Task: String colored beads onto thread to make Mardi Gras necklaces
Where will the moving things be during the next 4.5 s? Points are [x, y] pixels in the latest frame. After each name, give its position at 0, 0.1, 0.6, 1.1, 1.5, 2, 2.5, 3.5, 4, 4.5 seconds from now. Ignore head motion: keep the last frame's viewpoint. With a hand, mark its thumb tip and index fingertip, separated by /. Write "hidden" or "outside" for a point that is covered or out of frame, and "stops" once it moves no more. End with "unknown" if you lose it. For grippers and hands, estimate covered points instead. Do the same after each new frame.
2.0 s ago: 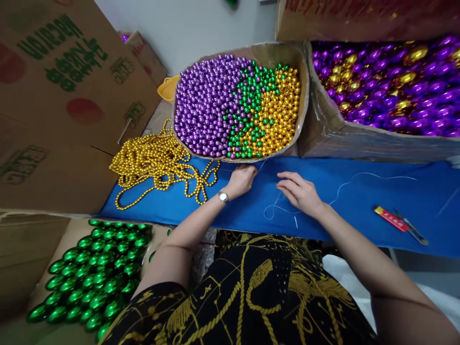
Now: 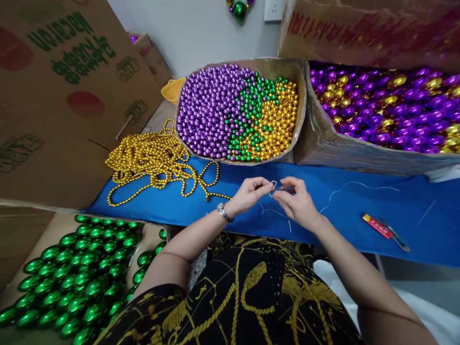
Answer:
white thread: [321, 210] [324, 209] [321, 211] [320, 211] [331, 197] [325, 195] [306, 194] [292, 196] [299, 196] [287, 184]
short gold bead strand: hidden hidden hidden hidden hidden [259, 200] [251, 217] [251, 222] [282, 187] [304, 186]
left hand: [276, 187]/[273, 192] [274, 186]/[273, 191] [276, 186]/[273, 190] [276, 187]/[275, 193] [277, 187]/[276, 192] [262, 198]/[269, 184] [211, 214]/[211, 214] [206, 217]/[208, 216] [236, 192]/[233, 192] [212, 186]/[208, 187]
right hand: [279, 197]/[275, 194] [283, 192]/[279, 191] [280, 189]/[275, 181] [279, 186]/[277, 187] [302, 176]/[295, 178] [273, 196]/[274, 193] [297, 222]/[299, 224] [294, 227]/[299, 228] [319, 185]/[322, 181] [315, 184]/[315, 187]

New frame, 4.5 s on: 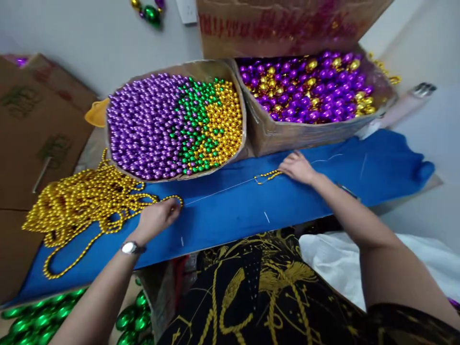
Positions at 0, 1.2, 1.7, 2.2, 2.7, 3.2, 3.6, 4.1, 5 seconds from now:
white thread: [253, 179] [269, 175] [269, 173] [278, 185] [338, 218] [314, 159] [318, 159] [327, 159] [322, 156]
long heaped gold bead strand: [90, 201] [87, 204] [86, 203] [111, 202] stops
short gold bead strand: [269, 176] [290, 168] [290, 168] [290, 168] [290, 168] [287, 170] [289, 169] [294, 170] [292, 166]
metal thread snips: [349, 193] [245, 186] [247, 179] [267, 208] [448, 235] [359, 230] [356, 229] [372, 191] [362, 187]
left hand: [178, 208]/[175, 211] [157, 201]/[157, 208] [155, 200]/[155, 204] [263, 182]/[269, 185] [322, 214]/[319, 216] [327, 219]/[324, 222] [330, 221]/[326, 223] [340, 206]/[333, 208] [330, 188]/[324, 189]
right hand: [278, 171]/[279, 173] [246, 191]/[244, 182] [249, 184]/[250, 178] [265, 212]/[269, 212] [413, 238]/[404, 245] [352, 239]/[346, 232] [339, 232]/[334, 226] [353, 193]/[351, 190] [358, 170]/[362, 173]

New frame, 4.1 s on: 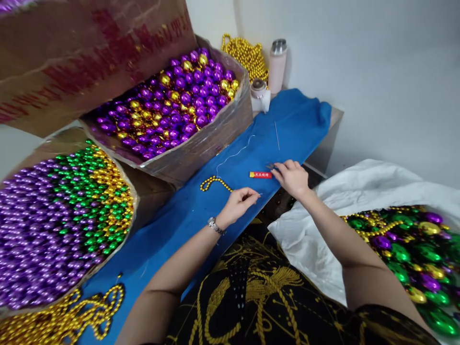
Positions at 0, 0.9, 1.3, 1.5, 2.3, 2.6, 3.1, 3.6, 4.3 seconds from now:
white thread: [226, 159] [215, 161] [209, 163] stops
long beading needle: [277, 136] [273, 132] [247, 182] [240, 193] [239, 196] [240, 196] [240, 196] [243, 202] [242, 202]
left hand: [260, 195]/[259, 198] [234, 190]/[236, 190] [225, 193]/[228, 191] [223, 194]/[226, 192] [223, 195]/[225, 192] [223, 194]/[226, 192] [224, 195]/[226, 193] [224, 195]/[229, 192] [218, 187]/[227, 193]
right hand: [275, 169]/[277, 164] [277, 140]/[282, 141] [249, 180]/[251, 176] [239, 197]/[235, 192] [237, 198]/[231, 194] [238, 198]/[230, 195] [238, 199]/[231, 194] [236, 202]/[228, 198] [237, 204]/[225, 206]

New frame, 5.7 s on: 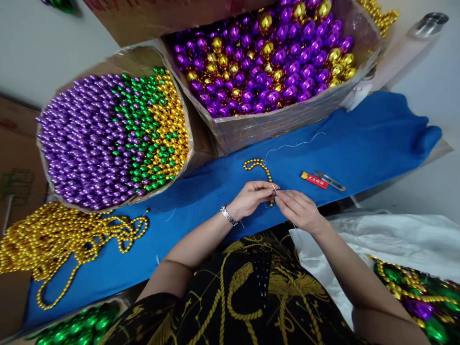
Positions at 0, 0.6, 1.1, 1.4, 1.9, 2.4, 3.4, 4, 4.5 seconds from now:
white thread: [277, 149] [277, 149] [277, 149] [276, 149] [277, 149] [277, 149] [273, 152] [244, 118] [266, 163]
short gold bead strand: [262, 166] [262, 165] [262, 165] [262, 164] [263, 164] [264, 164] [266, 162] [262, 149] [304, 156]
long beading needle: [287, 206] [289, 209] [290, 206] [292, 196] [294, 189] [307, 159] [302, 160] hidden hidden
left hand: [276, 191]/[277, 188] [279, 194]/[278, 193] [280, 194]/[277, 195] [278, 193]/[278, 193] [281, 200]/[279, 202] [268, 198]/[274, 191] [268, 194]/[266, 194] [210, 158]/[210, 165] [205, 190]/[207, 189]
right hand: [280, 205]/[272, 203] [284, 209]/[275, 208] [286, 207]/[276, 205] [287, 199]/[286, 195] [287, 188]/[289, 187] [287, 178]/[285, 175] [281, 180]/[279, 176] unknown

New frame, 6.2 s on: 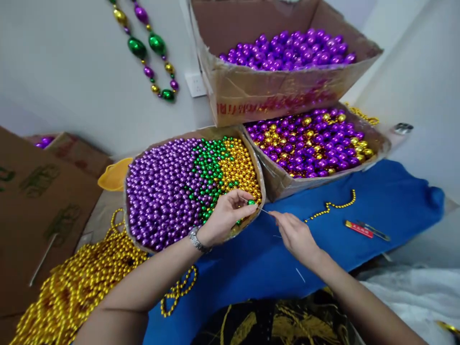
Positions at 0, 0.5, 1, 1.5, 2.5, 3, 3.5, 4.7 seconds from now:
white thread: [280, 236] [307, 235] [326, 232] [333, 236] [304, 249] [299, 247] [299, 246] [223, 271]
long beading needle: [268, 213] [304, 206] [321, 203] [335, 191] [293, 223] [286, 224] [287, 225] [287, 242]
small green bead: [252, 203] [313, 216] [330, 211] [343, 203] [310, 233] [305, 233] [303, 231] [294, 244]
large gold bead: hidden hidden hidden [310, 143] [268, 219] [262, 221] [263, 224] [277, 241]
left hand: [258, 207]/[252, 200] [292, 156]/[298, 162] [287, 161]/[289, 158] [312, 143]/[310, 137] [263, 213]/[267, 206] [258, 218]/[261, 208] [259, 221]/[261, 209] [287, 253]/[277, 234]
right hand: [280, 223]/[267, 215] [317, 223]/[311, 219] [336, 218]/[332, 215] [347, 210]/[344, 207] [320, 242]/[312, 236] [315, 239]/[308, 234] [315, 237]/[307, 231] [302, 249]/[295, 246]

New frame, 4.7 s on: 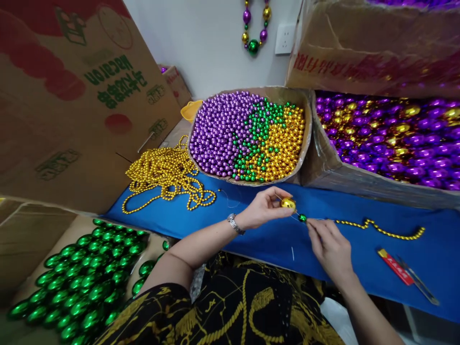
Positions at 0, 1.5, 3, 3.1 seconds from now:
white thread: [234, 201] [298, 217] [319, 219] [319, 219]
long beading needle: [297, 214] [301, 201] [292, 198] [292, 198]
small green bead: [303, 218] [314, 218] [307, 218] [307, 218]
large gold bead: [288, 205] [305, 208] [298, 206] [298, 206]
left hand: [293, 213]/[291, 198] [254, 154]/[259, 154] [283, 177]/[283, 178] [283, 178]/[283, 178]
right hand: [308, 227]/[303, 220] [316, 226]/[315, 222] [313, 227]/[308, 222] [313, 227]/[308, 222]

